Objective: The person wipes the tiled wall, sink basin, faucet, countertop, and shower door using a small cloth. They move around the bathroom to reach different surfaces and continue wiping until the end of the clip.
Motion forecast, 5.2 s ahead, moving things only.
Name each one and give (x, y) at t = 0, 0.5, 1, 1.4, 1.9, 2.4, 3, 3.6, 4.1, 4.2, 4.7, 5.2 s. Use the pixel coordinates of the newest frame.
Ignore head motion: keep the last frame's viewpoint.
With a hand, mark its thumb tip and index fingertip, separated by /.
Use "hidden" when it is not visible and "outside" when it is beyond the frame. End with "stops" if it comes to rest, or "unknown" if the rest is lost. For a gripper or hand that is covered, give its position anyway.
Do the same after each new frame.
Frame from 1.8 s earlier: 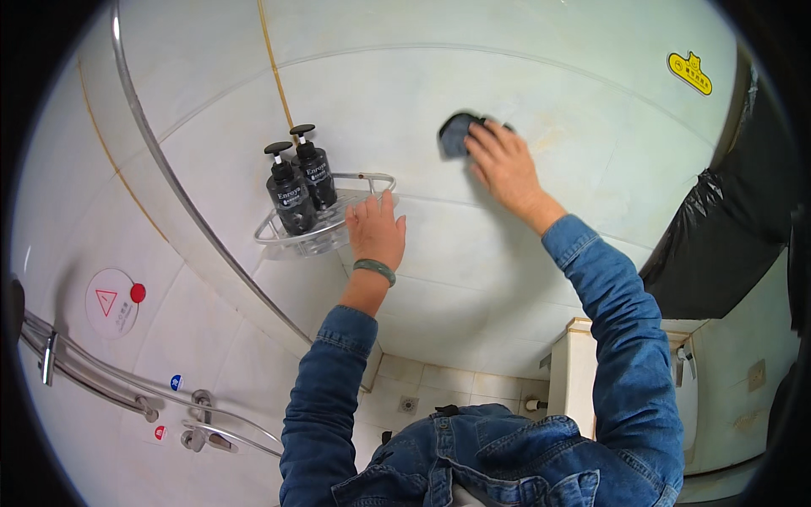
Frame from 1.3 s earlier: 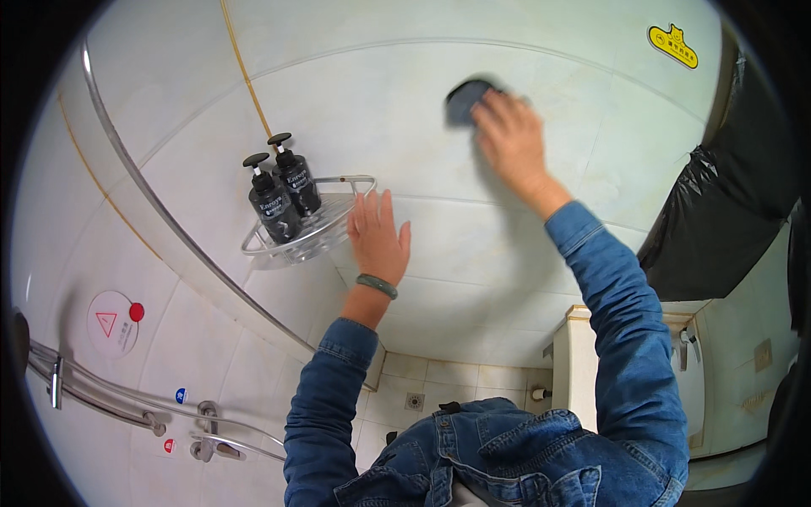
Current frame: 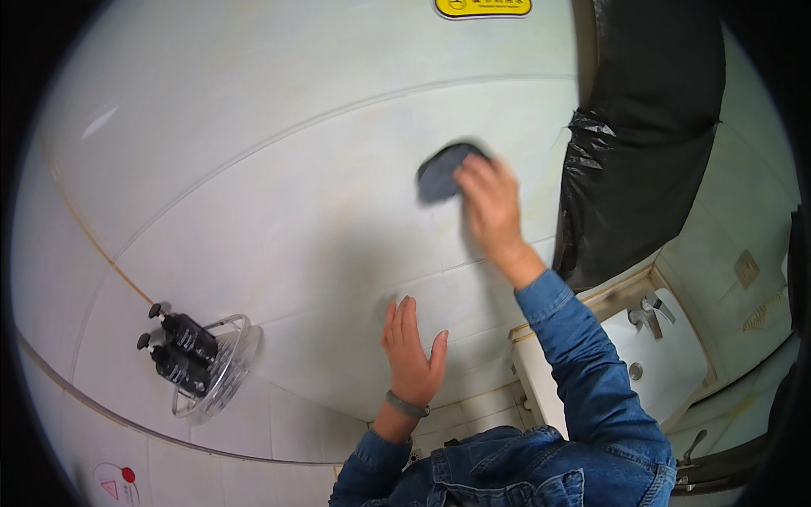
gray and green cleaning cloth: (450, 172) (517, 198) (536, 216) (503, 219) (498, 173) (413, 240) (354, 271) (300, 306) (302, 338) (298, 335) (313, 353) (354, 341)
right hand: (472, 190)/(459, 171) (525, 220)/(520, 199) (523, 240)/(535, 221) (490, 245)/(505, 222) (492, 203)/(501, 178) (430, 254)/(412, 239) (373, 278)/(355, 271) (323, 310)/(304, 303) (326, 345)/(310, 342) (319, 342)/(304, 338) (332, 356)/(318, 353) (373, 343)/(357, 339)

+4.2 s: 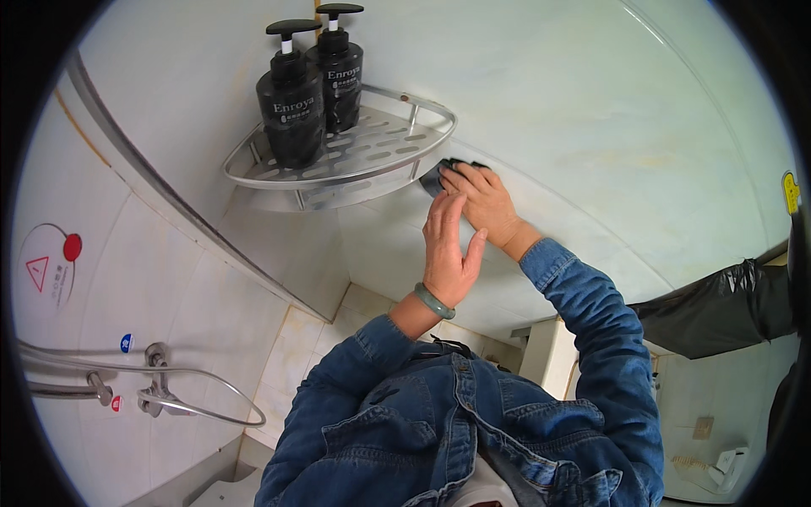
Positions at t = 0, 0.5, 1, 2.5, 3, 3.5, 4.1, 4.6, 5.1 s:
gray and green cleaning cloth: (444, 175) (430, 200) (488, 223) (632, 278) (624, 284) (599, 295) (589, 289) (572, 273) (550, 273)
left hand: (479, 234)/(461, 195) (449, 242)/(430, 210) (466, 253)/(458, 224) (592, 277)/(612, 261) (592, 289)/(613, 273) (579, 297)/(598, 281) (574, 297)/(592, 284) (570, 290)/(586, 277) (564, 285)/(578, 271)
right hand: (461, 199)/(449, 183) (449, 218)/(437, 205) (505, 240)/(493, 225) (623, 285)/(637, 281) (608, 283)/(626, 284) (592, 290)/(597, 297) (587, 292)/(597, 294) (573, 285)/(581, 278) (545, 284)/(551, 273)

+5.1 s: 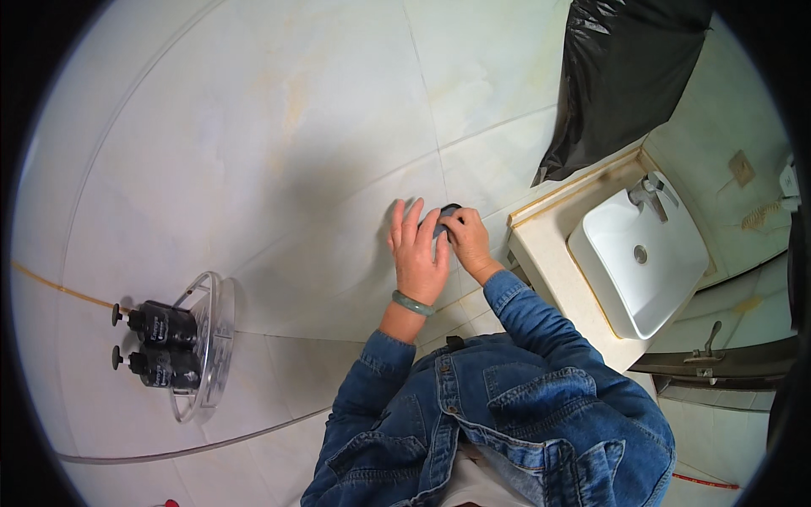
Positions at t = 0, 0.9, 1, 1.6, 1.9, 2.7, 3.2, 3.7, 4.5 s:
gray and green cleaning cloth: (446, 218) (520, 207) (523, 205) (485, 217) (444, 174) (380, 212) (297, 277) (298, 288) (300, 302)
left hand: (441, 237)/(437, 213) (477, 247)/(478, 224) (477, 247)/(478, 224) (457, 254)/(455, 229) (437, 252)/(421, 223) (415, 236)/(393, 214) (324, 262)/(298, 275) (265, 273)/(252, 284) (304, 294)/(300, 302)
right hand: (454, 230)/(446, 219) (518, 210)/(526, 204) (523, 208)/(531, 204) (487, 217)/(493, 212) (452, 186)/(452, 172) (406, 209)/(393, 212) (387, 239)/(380, 242) (340, 272)/(331, 276) (373, 272)/(367, 275)

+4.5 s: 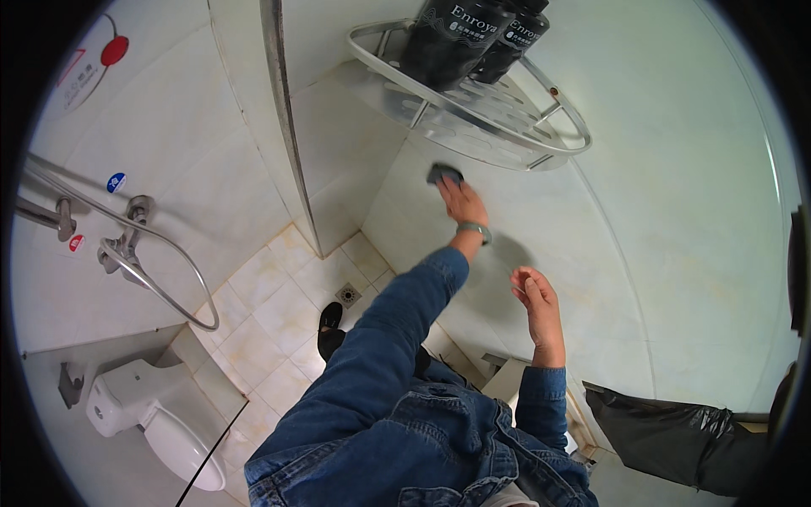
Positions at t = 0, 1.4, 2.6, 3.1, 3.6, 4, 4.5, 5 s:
gray and green cleaning cloth: (445, 175) (531, 311) (506, 326) (544, 390) (524, 369) (546, 393) (520, 367) (535, 383)
left hand: (460, 182)/(441, 173) (533, 303)/(524, 298) (504, 320)/(501, 314) (541, 381)/(538, 378) (520, 357)/(515, 356) (511, 355)/(508, 356) (501, 359)/(498, 362) (490, 352)/(487, 354)
right hand: (529, 280)/(519, 270) (531, 333)/(527, 326) (508, 334)/(507, 330) (545, 396)/(547, 396) (523, 367)/(523, 372) (554, 394)/(555, 400) (515, 369)/(519, 367) (523, 364)/(535, 375)

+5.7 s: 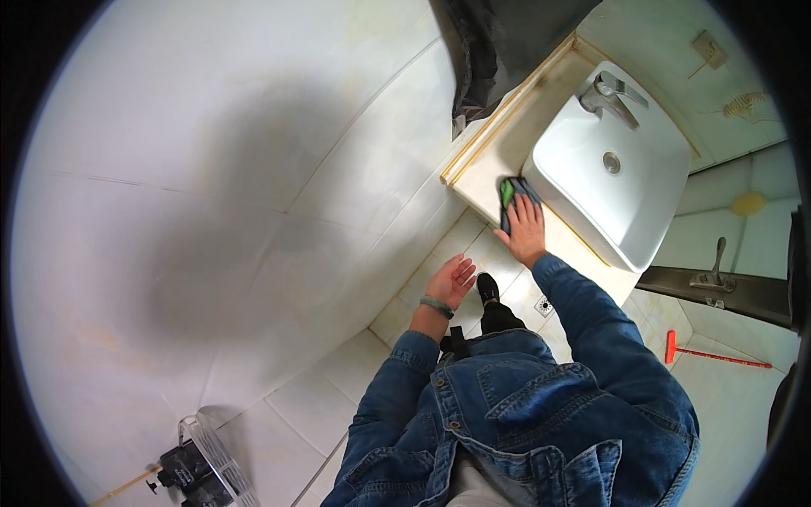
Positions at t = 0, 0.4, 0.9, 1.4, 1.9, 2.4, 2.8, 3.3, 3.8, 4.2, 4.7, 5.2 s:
gray and green cleaning cloth: (516, 199) (481, 177) (573, 251) (465, 182) (524, 219) (582, 256) (561, 247) (606, 303) (589, 232) (551, 193) (555, 193) (603, 240)
left hand: (456, 258)/(460, 256) (451, 264)/(457, 262) (492, 253)/(497, 249) (459, 265)/(463, 261) (484, 264)/(488, 261) (503, 307)/(507, 301) (497, 320)/(500, 313) (558, 297)/(557, 296) (554, 284)/(554, 280) (547, 284)/(547, 277) (556, 288)/(556, 283) (559, 279)/(562, 275)
right hand: (496, 231)/(510, 203) (466, 216)/(472, 188) (552, 282)/(567, 259) (474, 209)/(458, 196) (521, 254)/(514, 235) (560, 283)/(573, 259) (542, 278)/(548, 254) (612, 292)/(613, 285) (592, 244)/(597, 221) (552, 196)/(556, 186) (559, 197)/(558, 184) (606, 242)/(613, 228)

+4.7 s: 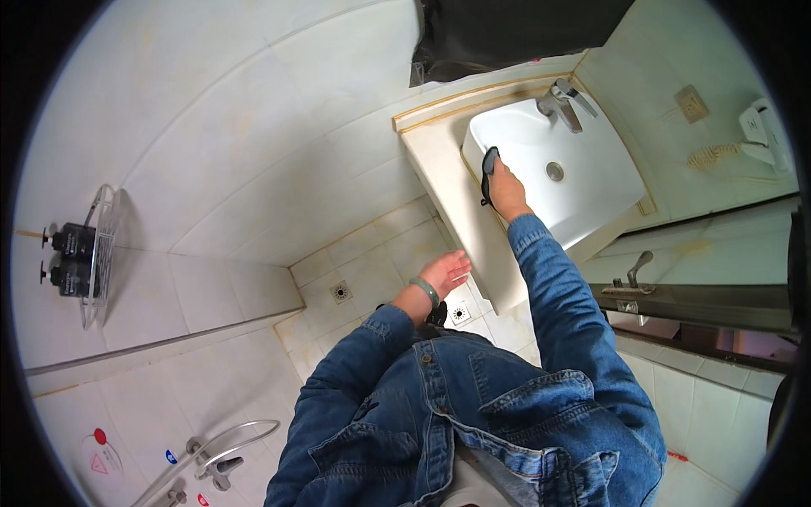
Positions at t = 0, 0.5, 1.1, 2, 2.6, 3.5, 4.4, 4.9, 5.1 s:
gray and green cleaning cloth: (489, 172) (524, 232) (487, 177) (487, 153) (528, 226) (509, 139) (506, 139) (525, 156) (538, 170)
left hand: (459, 252)/(462, 252) (463, 239)/(469, 241) (467, 191)/(472, 189) (487, 145)/(467, 147) (544, 234)/(509, 227) (503, 138)/(507, 114) (497, 134)/(504, 114) (513, 165)/(526, 149) (527, 163)/(541, 140)
right hand: (491, 176)/(495, 166) (526, 235)/(537, 225) (485, 156)/(492, 160) (518, 166)/(510, 171) (547, 182)/(544, 183) (546, 188)/(540, 190) (531, 192)/(526, 192) (526, 157)/(511, 152) (543, 176)/(534, 170)

